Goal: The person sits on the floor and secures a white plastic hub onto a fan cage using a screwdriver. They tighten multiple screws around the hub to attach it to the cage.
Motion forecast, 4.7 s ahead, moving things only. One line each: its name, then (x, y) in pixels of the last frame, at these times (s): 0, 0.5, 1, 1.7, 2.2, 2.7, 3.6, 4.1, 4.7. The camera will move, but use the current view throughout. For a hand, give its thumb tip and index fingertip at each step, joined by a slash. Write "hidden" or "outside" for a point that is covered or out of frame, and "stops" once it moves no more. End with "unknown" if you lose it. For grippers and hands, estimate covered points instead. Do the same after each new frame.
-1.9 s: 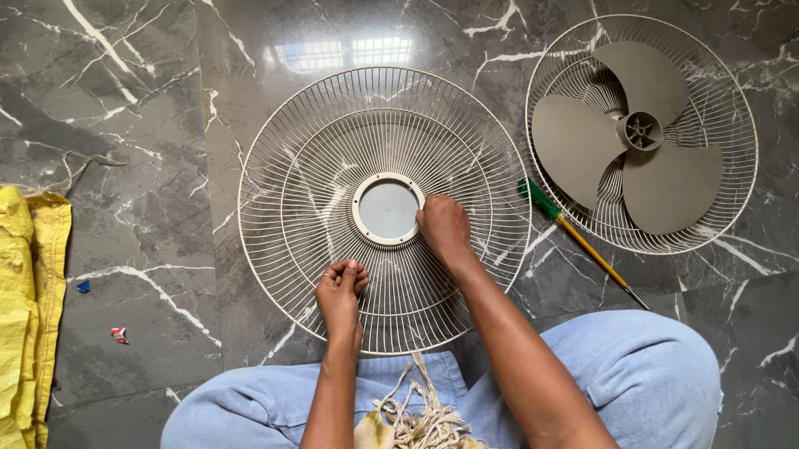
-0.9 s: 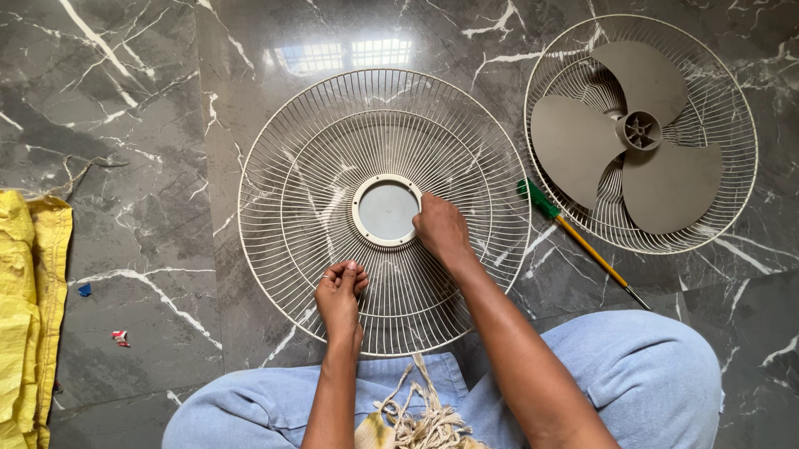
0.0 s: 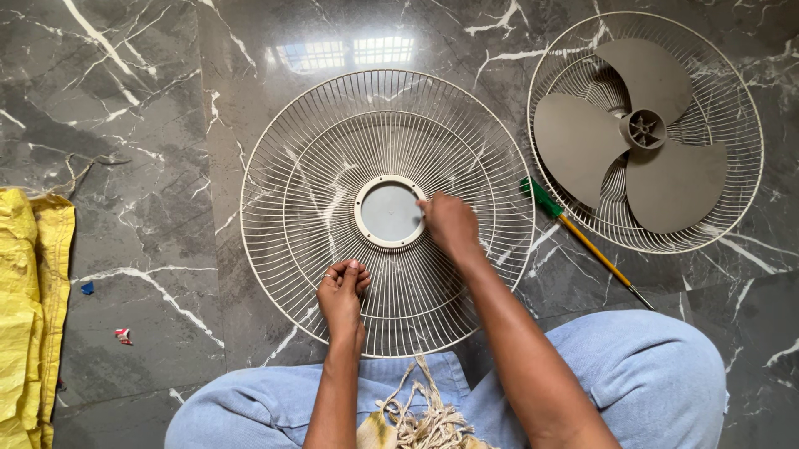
right hand: (418, 206)/(435, 219) (426, 207)/(431, 204) (427, 217)/(434, 221) (427, 214)/(423, 212) (429, 214)/(423, 211) (430, 215)/(422, 213) (429, 215)/(421, 213) (425, 213)/(422, 213) (402, 179)/(405, 182)

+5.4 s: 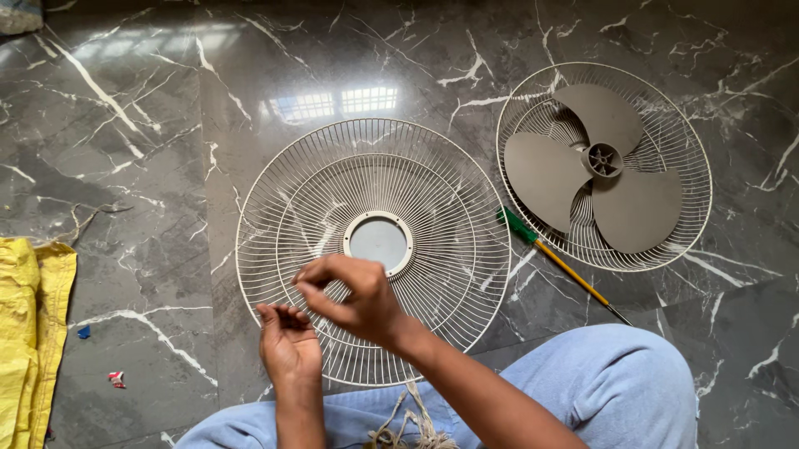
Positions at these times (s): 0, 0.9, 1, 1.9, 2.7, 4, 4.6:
small dark screw: (295, 283) (359, 276) (357, 276) hidden hidden hidden hidden
left hand: (258, 310)/(273, 310) (284, 307)/(291, 311) stops
right hand: (300, 285)/(303, 281) (362, 275)/(360, 272) (360, 277)/(358, 273) (360, 277)/(365, 278) (359, 277)/(362, 278) (386, 276)/(384, 287) (379, 282)/(375, 281)

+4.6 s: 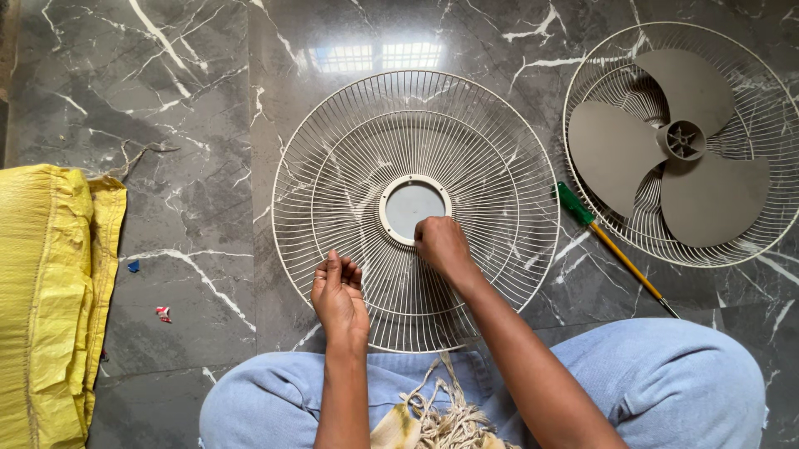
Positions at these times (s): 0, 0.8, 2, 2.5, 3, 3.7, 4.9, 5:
left hand: (330, 254)/(335, 260) (335, 252)/(338, 259) (418, 266)/(405, 249) (428, 281)/(414, 245) stops
right hand: (422, 240)/(418, 239) (424, 238)/(423, 238) (426, 238)/(427, 233) (427, 241)/(426, 235) (437, 230)/(436, 225) (433, 239)/(432, 231) stops

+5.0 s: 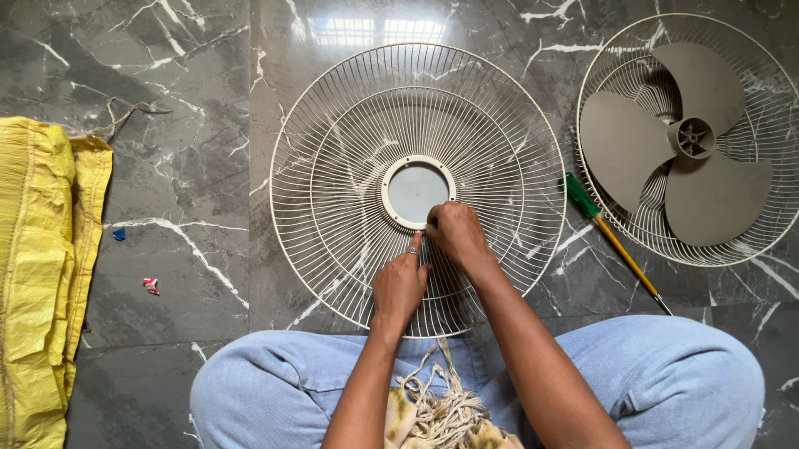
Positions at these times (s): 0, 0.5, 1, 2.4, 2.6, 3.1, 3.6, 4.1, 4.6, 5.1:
right hand: (430, 228)/(430, 219) (430, 226)/(427, 219) (430, 226)/(429, 218) (435, 225)/(434, 223) (447, 219)/(445, 210) (434, 223)/(434, 219) (437, 222)/(435, 213) (431, 228)/(429, 223) (431, 226)/(430, 220) (435, 220)/(436, 221)

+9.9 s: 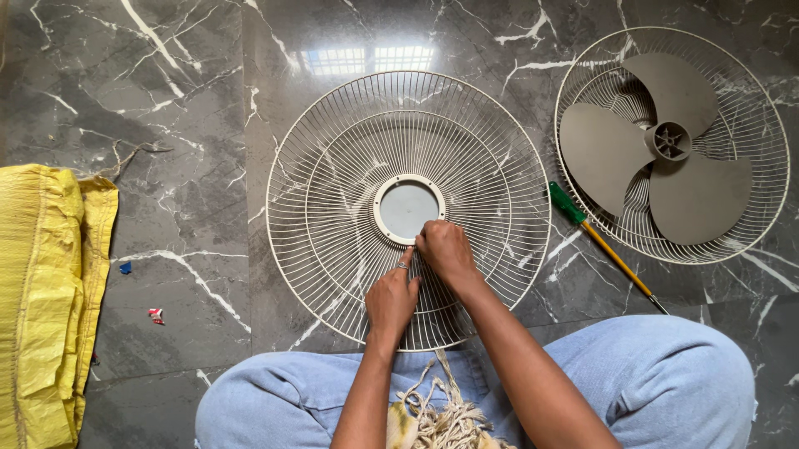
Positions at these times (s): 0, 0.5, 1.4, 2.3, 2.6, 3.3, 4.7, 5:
left hand: (418, 279)/(408, 248) (418, 280)/(408, 250) (420, 282)/(408, 251) (418, 282)/(410, 250) (419, 280)/(410, 248) (423, 282)/(409, 250) (361, 244)/(392, 238) (356, 246)/(389, 238)
right hand: (421, 238)/(426, 235) (424, 241)/(427, 237) (434, 229)/(433, 225) (426, 238)/(427, 239) (423, 240)/(428, 239) (438, 224)/(439, 220) (431, 231)/(428, 224) (400, 253)/(400, 245)

